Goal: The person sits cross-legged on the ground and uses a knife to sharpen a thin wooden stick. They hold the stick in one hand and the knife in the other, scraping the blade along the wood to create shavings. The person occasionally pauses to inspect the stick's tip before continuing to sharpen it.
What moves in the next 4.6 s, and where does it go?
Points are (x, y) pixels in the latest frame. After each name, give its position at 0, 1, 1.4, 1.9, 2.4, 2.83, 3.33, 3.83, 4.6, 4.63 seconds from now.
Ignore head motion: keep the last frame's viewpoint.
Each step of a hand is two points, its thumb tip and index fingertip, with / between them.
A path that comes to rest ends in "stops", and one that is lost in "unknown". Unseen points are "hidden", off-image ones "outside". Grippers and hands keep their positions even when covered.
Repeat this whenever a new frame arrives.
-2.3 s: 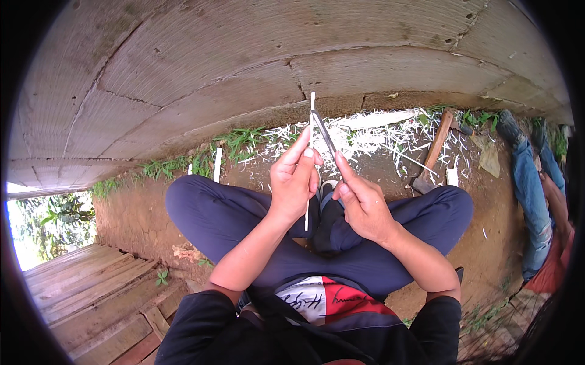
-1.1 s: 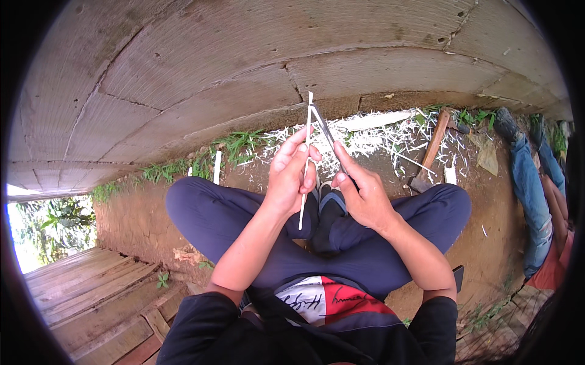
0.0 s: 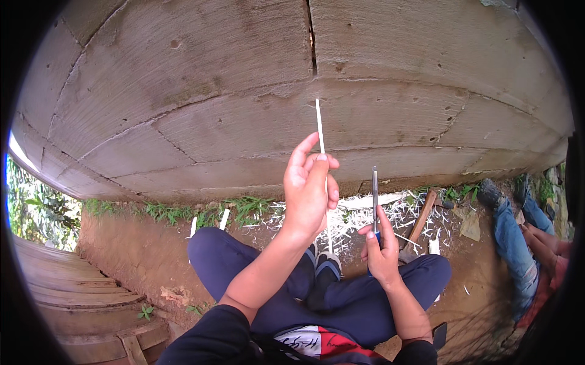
thin pale wooden stick: (323, 153) (314, 157) (321, 159) (307, 157) (308, 156) (306, 157) (305, 157) (315, 157) stops
blue-handled chisel-like knife: (375, 210) (365, 182) (356, 176) (351, 186) (326, 169) (322, 165) (321, 166) (330, 167) stops
left hand: (324, 156)/(316, 137) (312, 159)/(312, 137) (320, 161)/(325, 141) (309, 159)/(310, 141) (307, 164)/(308, 145) (304, 164)/(305, 145) (305, 165)/(305, 147) (314, 164)/(316, 147) (312, 168)/(313, 149) (312, 168)/(313, 149)
right hand: (371, 235)/(379, 208) (355, 203)/(364, 170) (353, 190)/(359, 151) (344, 198)/(353, 164) (325, 197)/(329, 168) (320, 197)/(325, 168) (320, 199)/(325, 169) (330, 197)/(333, 170) stops

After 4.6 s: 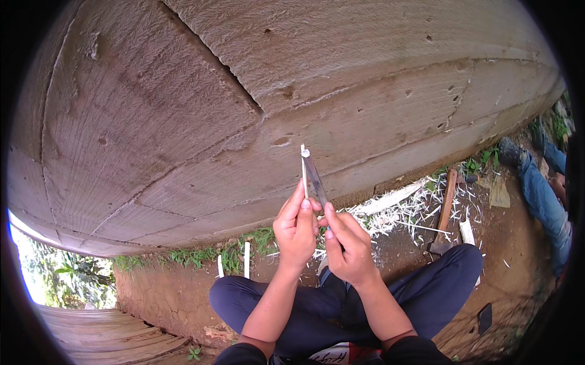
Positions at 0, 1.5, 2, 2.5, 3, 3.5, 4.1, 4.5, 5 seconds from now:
thin pale wooden stick: (306, 192) (305, 190) (305, 193) (277, 187) (285, 179) (291, 189) (290, 193) (295, 192) (295, 192)
blue-handled chisel-like knife: (324, 200) (320, 194) (325, 204) (296, 202) (313, 219) (341, 213) (314, 210) (319, 214) (316, 216)
left hand: (307, 203)/(302, 180) (305, 199)/(301, 177) (304, 202)/(301, 181) (285, 197)/(280, 183) (287, 189)/(287, 176) (291, 193)/(289, 175) (290, 201)/(291, 183) (296, 203)/(288, 178) (295, 204)/(289, 180)
right hand: (331, 231)/(327, 205) (324, 226)/(321, 198) (327, 234)/(327, 210) (312, 236)/(313, 208) (318, 248)/(321, 220) (338, 242)/(348, 212) (321, 240)/(318, 213) (330, 244)/(321, 219) (326, 244)/(318, 220)

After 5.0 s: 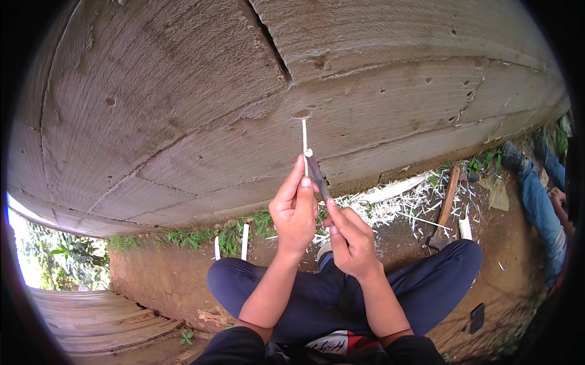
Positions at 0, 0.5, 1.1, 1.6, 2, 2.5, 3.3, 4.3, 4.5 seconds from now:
blue-handled chisel-like knife: (326, 196) (324, 182) (323, 204) (330, 200) (327, 205) (328, 204) (321, 185) (311, 176) (310, 174)
right hand: (334, 226)/(328, 200) (330, 217)/(326, 189) (333, 235)/(326, 210) (335, 235)/(333, 205) (335, 240)/(331, 210) (337, 239)/(331, 210) (328, 220)/(324, 188) (313, 212)/(314, 181) (311, 209)/(312, 177)

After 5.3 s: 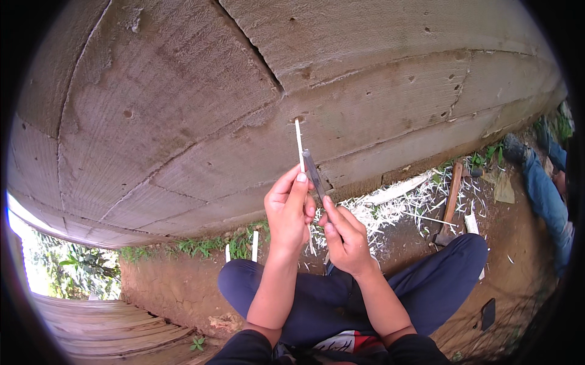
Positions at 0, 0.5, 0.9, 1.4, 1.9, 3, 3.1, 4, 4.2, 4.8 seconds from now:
blue-handled chisel-like knife: (323, 195) (322, 195) (321, 181) (315, 171) (312, 168) (326, 195) (327, 196) (324, 194) (334, 188) (330, 194)
left hand: (300, 177)/(305, 163) (298, 176)/(306, 167) (297, 175)/(306, 166) (297, 176)/(307, 169) (293, 178)/(303, 175) (297, 175)/(304, 164) (296, 176)/(303, 164) (298, 176)/(303, 163) (297, 176)/(301, 162) (302, 177)/(306, 166)
right hand: (328, 224)/(325, 198) (331, 227)/(325, 198) (330, 216)/(325, 184) (322, 204)/(318, 173) (316, 204)/(314, 170) (338, 229)/(331, 198) (338, 228)/(331, 198) (328, 226)/(326, 197) (336, 224)/(336, 193) (338, 229)/(334, 197)

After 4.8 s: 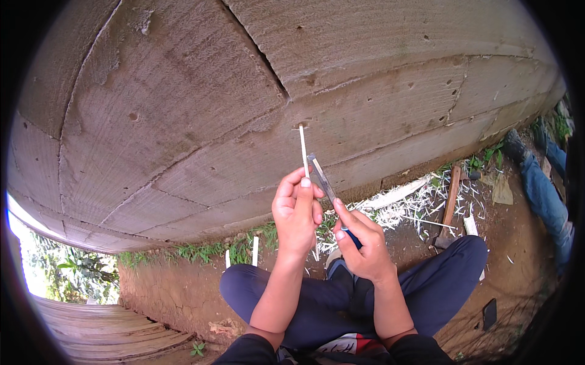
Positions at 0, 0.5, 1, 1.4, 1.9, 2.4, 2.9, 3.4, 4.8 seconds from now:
blue-handled chisel-like knife: (333, 198) (327, 200) (321, 199) (318, 197) (317, 193) (315, 189) (321, 177) (332, 188) (321, 189)
right hand: (341, 232)/(337, 200) (336, 233)/(330, 204) (327, 230)/(324, 202) (322, 228)/(320, 201) (319, 223)/(318, 197) (317, 220)/(316, 194) (318, 212)/(322, 182) (332, 218)/(334, 190) (335, 220)/(326, 193)

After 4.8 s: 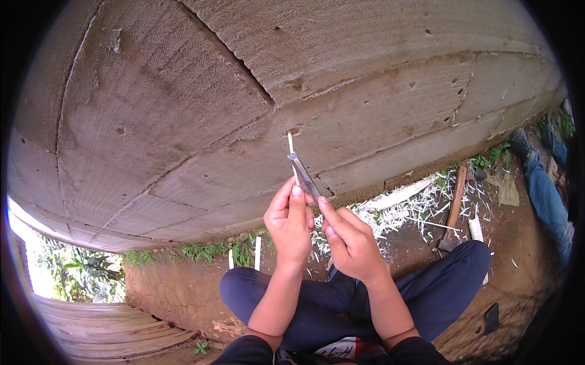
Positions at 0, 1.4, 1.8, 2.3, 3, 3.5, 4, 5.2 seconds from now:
blue-handled chisel-like knife: (317, 196) (318, 196) (311, 195) (318, 181) (315, 195) (312, 190) (310, 190) (311, 178)
right hand: (332, 228)/(322, 201) (326, 229)/(320, 200) (319, 229)/(314, 200) (325, 214)/(321, 184) (324, 225)/(320, 198) (320, 223)/(315, 194) (317, 222)/(312, 194) (316, 216)/(312, 185)

